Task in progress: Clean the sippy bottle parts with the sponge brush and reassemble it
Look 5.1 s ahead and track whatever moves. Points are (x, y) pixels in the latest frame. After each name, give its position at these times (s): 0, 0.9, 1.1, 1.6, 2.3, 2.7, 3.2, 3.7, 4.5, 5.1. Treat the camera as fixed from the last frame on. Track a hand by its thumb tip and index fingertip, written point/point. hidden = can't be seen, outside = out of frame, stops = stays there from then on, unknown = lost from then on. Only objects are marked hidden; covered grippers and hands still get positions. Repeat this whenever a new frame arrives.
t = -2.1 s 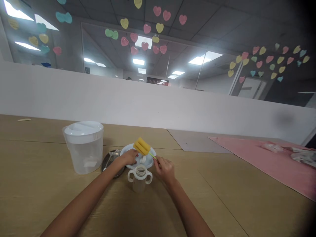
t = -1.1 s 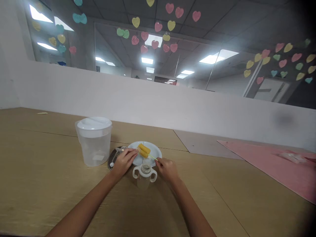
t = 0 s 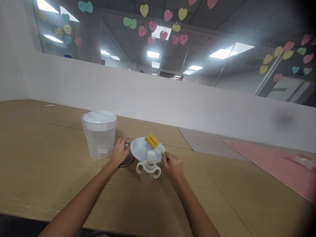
yellow sponge brush with green handle: (156, 145) (160, 143) (160, 143) (151, 149) (152, 150) (152, 148) (156, 145) (156, 145) (164, 141) (158, 127)
clear sippy bottle with white handles: (148, 172) (148, 172) (148, 172) (148, 172) (148, 172) (148, 172) (148, 172) (148, 172) (147, 174) (138, 132)
white screw collar ring: (151, 155) (153, 148) (145, 142) (141, 139) (142, 145) (131, 138) (124, 151) (126, 157) stops
clear silicone nipple: (127, 146) (124, 156) hidden hidden hidden hidden hidden hidden hidden hidden
left hand: (127, 145)/(129, 138) (151, 147)/(151, 148) (141, 142)/(143, 142) (138, 139)/(140, 140) (143, 150)/(144, 141) (134, 140)/(129, 133) (128, 150)/(128, 142) (130, 154)/(129, 142) (153, 175)/(153, 158) (148, 134)/(145, 124)
right hand: (164, 154)/(164, 154) (168, 153)/(167, 154) (167, 153)/(166, 153) (161, 157)/(160, 156) (161, 156)/(160, 153) (162, 156)/(161, 153) (164, 154)/(164, 153) (164, 154)/(164, 153) (171, 153)/(168, 153) (173, 134)/(168, 136)

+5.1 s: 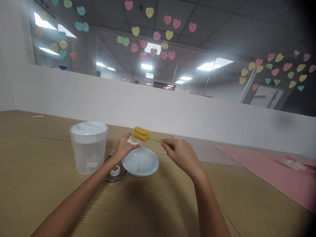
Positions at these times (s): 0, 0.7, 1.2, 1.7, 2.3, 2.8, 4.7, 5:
yellow sponge brush with green handle: (147, 137) (145, 142) (145, 141) (146, 142) (164, 143) (159, 153) (161, 171) (161, 171)
clear sippy bottle with white handles: (129, 142) (139, 142) (139, 144) (134, 143) (131, 144) (135, 143) (146, 185) (146, 185)
thin wire straw brush: (139, 160) (139, 160) (139, 160) (139, 160) (139, 160) (139, 160) hidden (144, 154)
left hand: (139, 145)/(136, 134) (143, 143)/(146, 138) (145, 151)/(147, 138) (142, 149)/(143, 138) (133, 149)/(140, 145) (141, 149)/(143, 137) (131, 148)/(130, 150) (122, 153)/(121, 150)
right hand: (162, 144)/(157, 146) (150, 145)/(148, 148) (153, 144)/(151, 151) (156, 144)/(153, 146) (177, 145)/(174, 147) (166, 155)/(166, 159) unknown

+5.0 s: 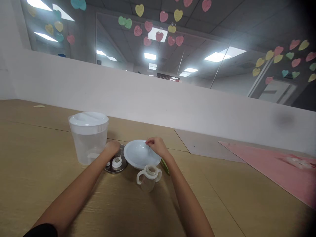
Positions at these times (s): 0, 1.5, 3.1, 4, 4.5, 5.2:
clear straw with disc and white weight: (111, 159) (135, 156) (136, 159) stops
thin wire straw brush: (149, 147) (153, 136) (151, 148) (147, 153) (145, 157) hidden
left hand: (125, 145)/(123, 142) (139, 154)/(141, 152) (139, 158)/(139, 161) stops
right hand: (150, 143)/(145, 144) (148, 142)/(145, 143) (151, 144)/(147, 147) (147, 151)/(144, 156) (144, 154)/(143, 162) (144, 157)/(145, 164)

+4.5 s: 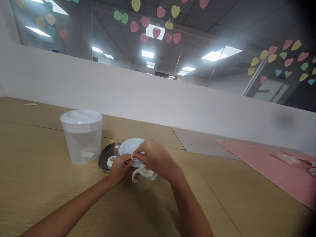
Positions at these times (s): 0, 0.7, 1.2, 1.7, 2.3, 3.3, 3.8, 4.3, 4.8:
clear straw with disc and white weight: (131, 159) (131, 159) (131, 158) (131, 155) (131, 156) (134, 158) (136, 152) stops
thin wire straw brush: (137, 155) hidden hidden hidden (138, 145) (162, 132) (154, 139) (142, 150) (140, 151)
left hand: (133, 158)/(133, 162) (134, 158)/(134, 161) (134, 158)/(134, 162) (134, 155)/(133, 158) (135, 155)/(135, 157) (134, 155)/(135, 155) (132, 153)/(136, 150) (132, 153)/(133, 151) (134, 153)/(136, 156)
right hand: (138, 153)/(138, 160) (139, 155)/(139, 162) (138, 155)/(138, 158) (134, 144)/(135, 148) (140, 135)/(143, 142) (170, 126)/(171, 134) (157, 132)/(157, 135) (147, 145)/(145, 138) (137, 149)/(136, 149)

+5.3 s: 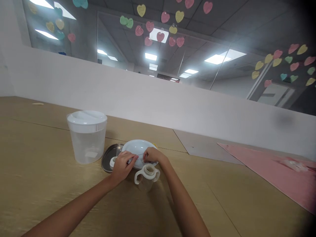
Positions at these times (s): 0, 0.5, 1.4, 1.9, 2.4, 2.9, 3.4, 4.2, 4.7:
white screw collar ring: (113, 162) (113, 162) hidden hidden hidden hidden (121, 144) (142, 152) (142, 146)
clear silicone nipple: hidden hidden hidden hidden hidden hidden (119, 146) (134, 154) (137, 148)
clear straw with disc and white weight: (140, 157) (142, 141) (148, 151) (148, 170) (147, 173) stops
left hand: (137, 157)/(137, 160) (138, 164)/(144, 164) (122, 147)/(129, 152) (116, 155)/(115, 146) (119, 156)/(121, 148) unknown
right hand: (147, 161)/(144, 162) (143, 139)/(141, 138) (151, 149)/(147, 149) (153, 164)/(148, 163) (154, 161)/(147, 157) (153, 160)/(147, 155) (148, 151)/(144, 146) (140, 158)/(132, 150) (139, 153)/(136, 142)

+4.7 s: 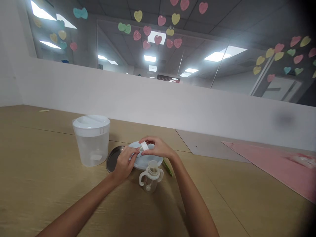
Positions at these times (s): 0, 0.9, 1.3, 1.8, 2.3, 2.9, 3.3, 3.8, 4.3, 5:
white screw collar ring: (145, 147) (147, 149) (157, 148) (154, 166) (153, 169) (154, 169) (153, 169) (153, 170) (153, 173) (152, 170)
clear silicone nipple: (140, 149) (142, 152) (152, 147) (154, 158) (153, 163) (154, 161) (154, 165) (154, 165) hidden hidden
left hand: (136, 153)/(139, 153) (136, 157)/(141, 157) (149, 174)/(145, 154) (153, 181)/(149, 160) (152, 181)/(148, 159) (154, 180)/(152, 166) (153, 181)/(150, 165) (154, 181)/(152, 163) (154, 181)/(149, 162) (125, 150)/(125, 142)
right hand: (142, 154)/(139, 144) (144, 156)/(140, 147) (152, 152)/(148, 147) (151, 165)/(150, 160) (153, 166)/(157, 164) (151, 163)/(154, 159) (150, 158)/(153, 161) (151, 159)/(149, 156) (149, 169)/(147, 162) (142, 166)/(149, 158)

